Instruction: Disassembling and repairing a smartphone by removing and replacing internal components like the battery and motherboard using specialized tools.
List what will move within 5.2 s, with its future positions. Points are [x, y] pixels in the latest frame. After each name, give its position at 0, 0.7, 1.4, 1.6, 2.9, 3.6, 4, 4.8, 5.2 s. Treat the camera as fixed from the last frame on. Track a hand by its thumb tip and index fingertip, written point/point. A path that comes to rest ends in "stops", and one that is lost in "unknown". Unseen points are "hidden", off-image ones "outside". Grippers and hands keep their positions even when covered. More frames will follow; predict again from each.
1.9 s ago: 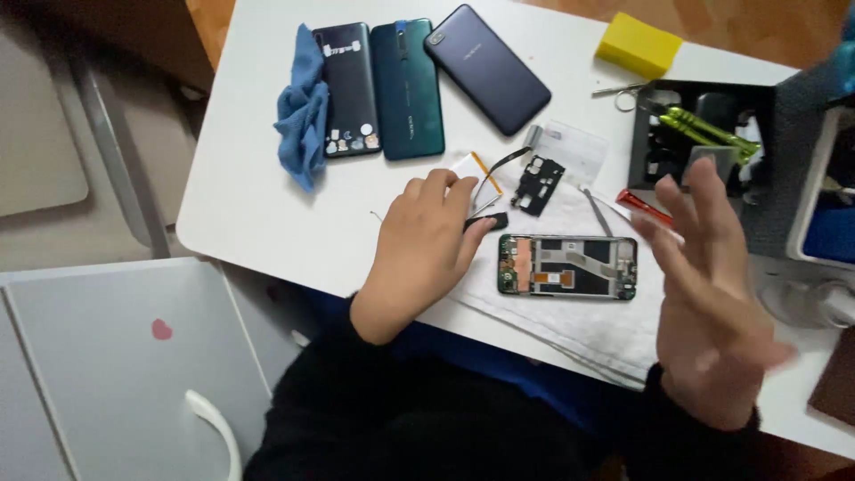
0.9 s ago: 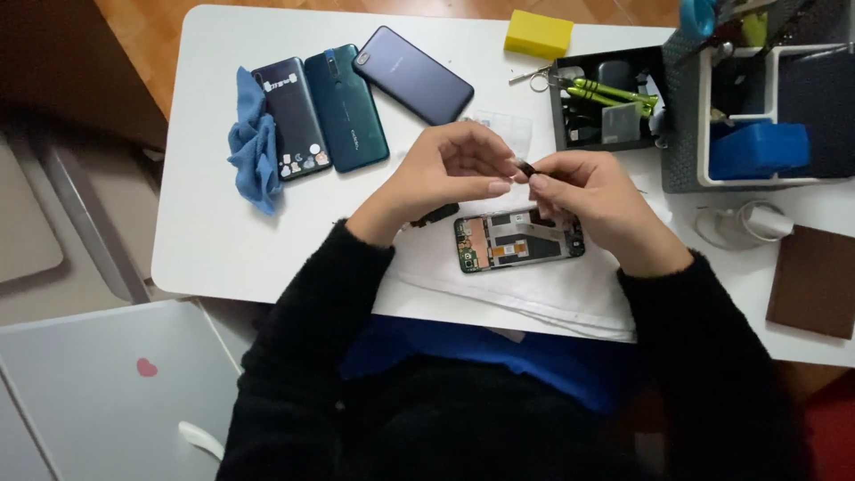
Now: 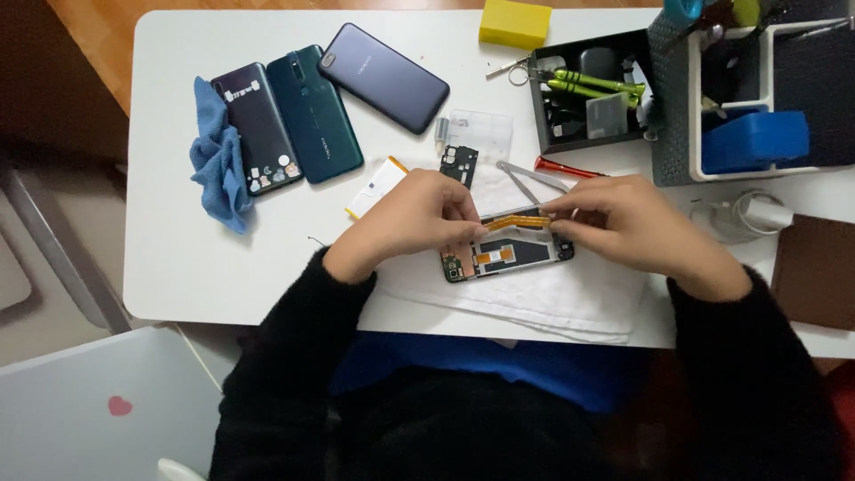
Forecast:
black and orange flex ribbon cable: [516, 220] [519, 226] [515, 197] [520, 187] [510, 223] [510, 233] stops
left hand: [484, 237]/[476, 236] [491, 239]/[474, 247] [494, 226]/[503, 179] [499, 212]/[503, 170] [477, 222]/[480, 216] [467, 237]/[445, 253] [467, 247]/[446, 255] [475, 239]/[443, 246] [476, 240]/[443, 248]
right hand: [558, 228]/[542, 209] [567, 224]/[561, 214] [554, 216]/[555, 209] [547, 215]/[543, 206] [550, 206]/[546, 200] [553, 207]/[551, 207] [553, 208]/[550, 210] [554, 232]/[568, 234] [551, 241]/[563, 240]

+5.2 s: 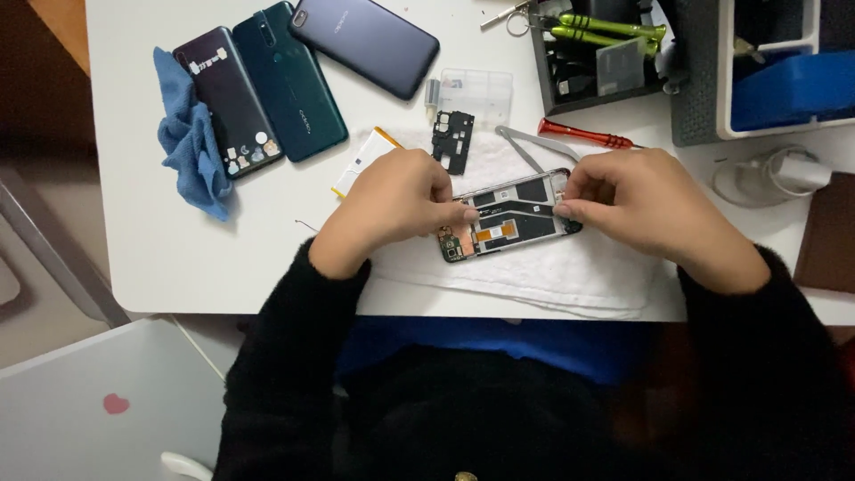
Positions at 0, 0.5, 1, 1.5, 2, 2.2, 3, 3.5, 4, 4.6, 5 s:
black and orange flex ribbon cable: [514, 206] [512, 207] [513, 207] [513, 205] [514, 206] [514, 206] [513, 207] [511, 208] [514, 209] [533, 216] [545, 204]
left hand: [474, 215]/[439, 226] [474, 219]/[437, 224] [459, 217]/[443, 224] [457, 215]/[445, 221] [457, 213]/[445, 220] [457, 213]/[447, 218] [458, 213]/[446, 217] [458, 218]/[444, 222] [456, 219]/[440, 223] [515, 210]/[521, 206] [530, 219]/[544, 216]
right hand: [557, 213]/[570, 212] [549, 213]/[573, 214] [559, 210]/[572, 201] [562, 201]/[579, 194] [561, 188]/[582, 187] [558, 198]/[579, 194] [560, 211]/[582, 208] [559, 209]/[583, 211] [564, 201]/[590, 200] [565, 199]/[585, 196] [571, 187]/[591, 190]

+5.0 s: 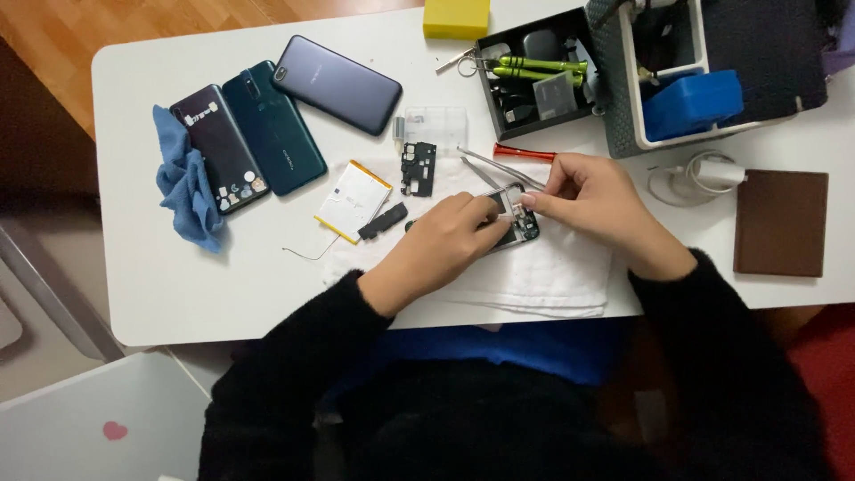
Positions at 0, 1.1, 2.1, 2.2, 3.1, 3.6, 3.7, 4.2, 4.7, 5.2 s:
black and orange flex ribbon cable: [505, 214] [501, 220] [487, 218] stops
left hand: [492, 228]/[504, 223] [484, 229]/[496, 210] [444, 241]/[472, 218] [446, 238]/[473, 216] [452, 233]/[477, 216] stops
right hand: [527, 197]/[545, 199] [527, 221]/[539, 213] [524, 203]/[540, 204] [523, 204]/[538, 204] stops

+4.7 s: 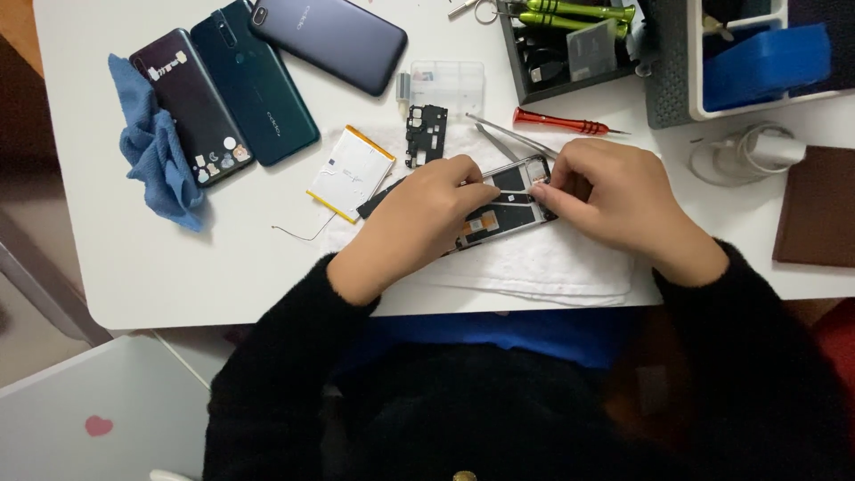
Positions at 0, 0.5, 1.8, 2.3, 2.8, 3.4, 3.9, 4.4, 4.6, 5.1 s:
black and orange flex ribbon cable: [505, 196] [503, 195] [513, 195] [512, 192] [516, 192] [503, 191] [494, 194] [472, 195] [458, 202] [456, 207]
left hand: [461, 211]/[490, 193] [461, 209]/[489, 192] [466, 215]/[500, 197] [465, 212]/[497, 193] [490, 213]/[508, 192] [520, 221]/[512, 197] [512, 208]/[514, 194] [441, 181]/[445, 171] [431, 177]/[442, 171] [431, 175]/[437, 171]
right hand: [540, 189]/[559, 186] [540, 187]/[558, 189] [542, 189]/[560, 190] [541, 189]/[557, 188] [533, 184]/[551, 183] [560, 165]/[557, 152] [544, 198]/[558, 202] [498, 217]/[489, 202] [464, 229]/[450, 211] [455, 237]/[441, 213]

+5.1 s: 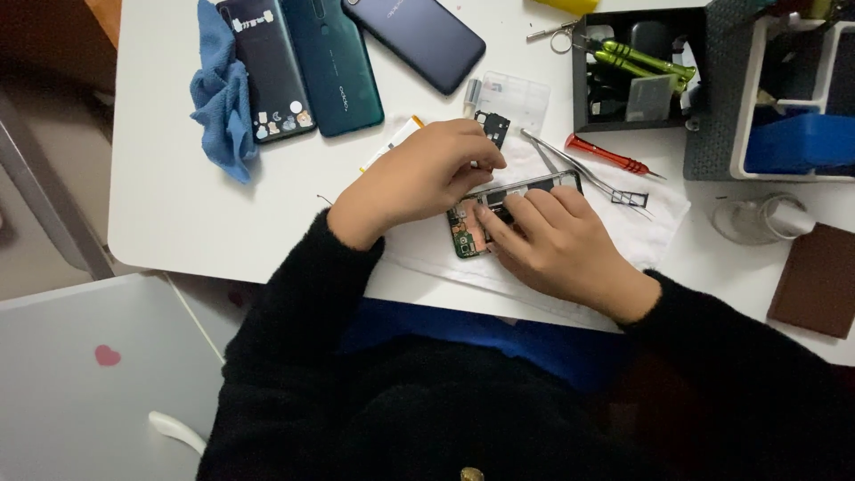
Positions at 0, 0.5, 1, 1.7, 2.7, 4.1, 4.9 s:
left hand: [488, 175]/[495, 171] [488, 179]/[491, 176] [483, 185]/[492, 185] [484, 182]/[493, 185] [480, 186]/[493, 193] [470, 219]/[491, 193] [481, 188]/[498, 187]
right hand: [492, 238]/[485, 212] [484, 237]/[483, 211] [471, 235]/[482, 220] [486, 220]/[475, 205] [482, 223]/[486, 221] [466, 233]/[489, 234] [490, 221]/[483, 213]

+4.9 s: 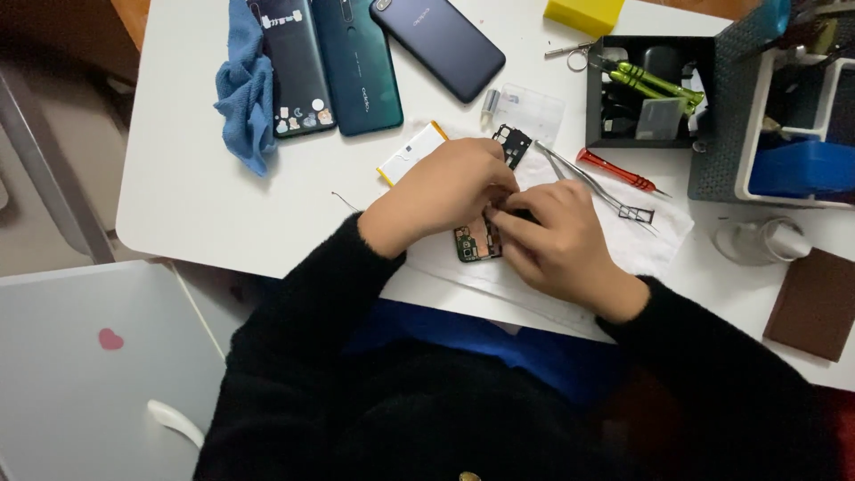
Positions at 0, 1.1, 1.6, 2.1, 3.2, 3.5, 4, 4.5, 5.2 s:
black and orange flex ribbon cable: [520, 212] [532, 215] [524, 212] [522, 212] [522, 213] [514, 215] [516, 214] [519, 217] [529, 233]
left hand: [494, 195]/[510, 195] [518, 206]/[527, 193] [499, 215]/[498, 207] [492, 214]/[488, 208] [493, 215]/[490, 209] [491, 215]/[488, 208] [483, 221]/[495, 200] [487, 207]/[489, 202] [495, 226]/[490, 205]
right hand: [502, 227]/[496, 219] [559, 205]/[559, 193] [548, 215]/[549, 205] [551, 215]/[548, 205] [548, 211]/[544, 199] [524, 218]/[520, 205] [526, 212]/[521, 200] [536, 208]/[535, 195] [514, 271]/[526, 205]

